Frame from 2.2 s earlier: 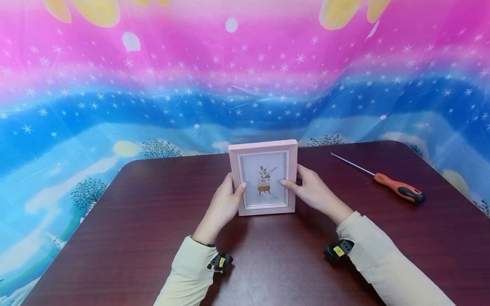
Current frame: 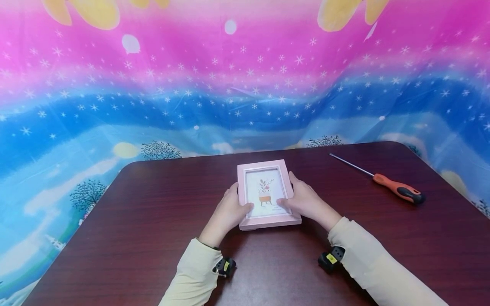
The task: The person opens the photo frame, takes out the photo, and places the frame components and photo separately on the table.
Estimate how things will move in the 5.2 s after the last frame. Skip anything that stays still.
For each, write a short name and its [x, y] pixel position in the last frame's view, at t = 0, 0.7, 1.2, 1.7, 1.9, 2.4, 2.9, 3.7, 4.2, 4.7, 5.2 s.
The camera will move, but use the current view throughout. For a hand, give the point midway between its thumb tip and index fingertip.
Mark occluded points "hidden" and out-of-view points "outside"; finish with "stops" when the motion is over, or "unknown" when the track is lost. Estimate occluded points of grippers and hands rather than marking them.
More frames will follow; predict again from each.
pink picture frame: [267, 195] [268, 199] [270, 200] [271, 201] [271, 199] [272, 203] [273, 203] [278, 206] stops
white photo with plant illustration: [266, 193] [267, 197] [269, 198] [270, 199] [270, 198] [271, 202] [272, 201] [276, 204] stops
left hand: [246, 193] [246, 196] [249, 198] [250, 200] [250, 197] [255, 204] [253, 200] [257, 205] [263, 203] [266, 207] [265, 208]
right hand: [288, 185] [287, 190] [289, 190] [291, 191] [289, 191] [286, 194] [289, 191] [295, 192] [297, 192] [296, 196] [292, 197]

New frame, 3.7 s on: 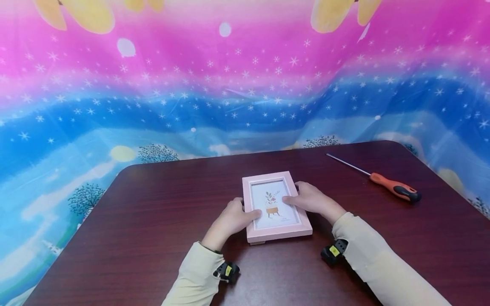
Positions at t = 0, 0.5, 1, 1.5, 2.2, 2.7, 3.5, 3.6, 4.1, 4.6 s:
pink picture frame: [275, 207] [277, 205] [277, 205] [277, 204] [275, 202] [274, 196] [235, 191] [227, 191] [201, 198] [175, 208]
left hand: [254, 206] [260, 204] [264, 208] [262, 208] [251, 205] [250, 199] [211, 193] [205, 194] [178, 202] [151, 208]
right hand: [292, 192] [294, 193] [292, 196] [289, 197] [292, 190] [300, 180] [310, 172] stops

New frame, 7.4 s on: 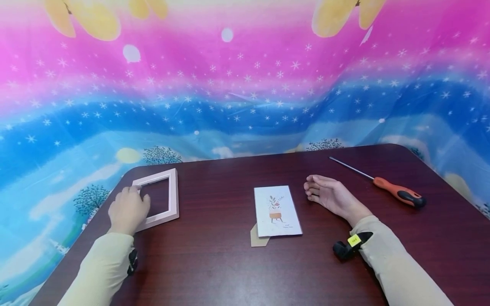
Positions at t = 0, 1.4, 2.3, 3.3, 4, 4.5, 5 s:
clear plastic sheet: [277, 210] [277, 210] [277, 208] [258, 207] [255, 208] stops
left hand: [144, 192] [280, 221] [285, 231] [270, 230] [296, 230] [294, 228] [293, 224]

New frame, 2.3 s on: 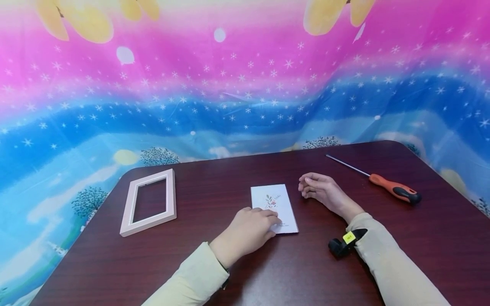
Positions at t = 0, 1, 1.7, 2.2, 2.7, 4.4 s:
clear plastic sheet: [273, 207] [254, 206] [250, 208] [250, 208] [249, 209] hidden
left hand: [280, 229] [266, 229] [292, 229] [290, 226] [289, 222] unknown

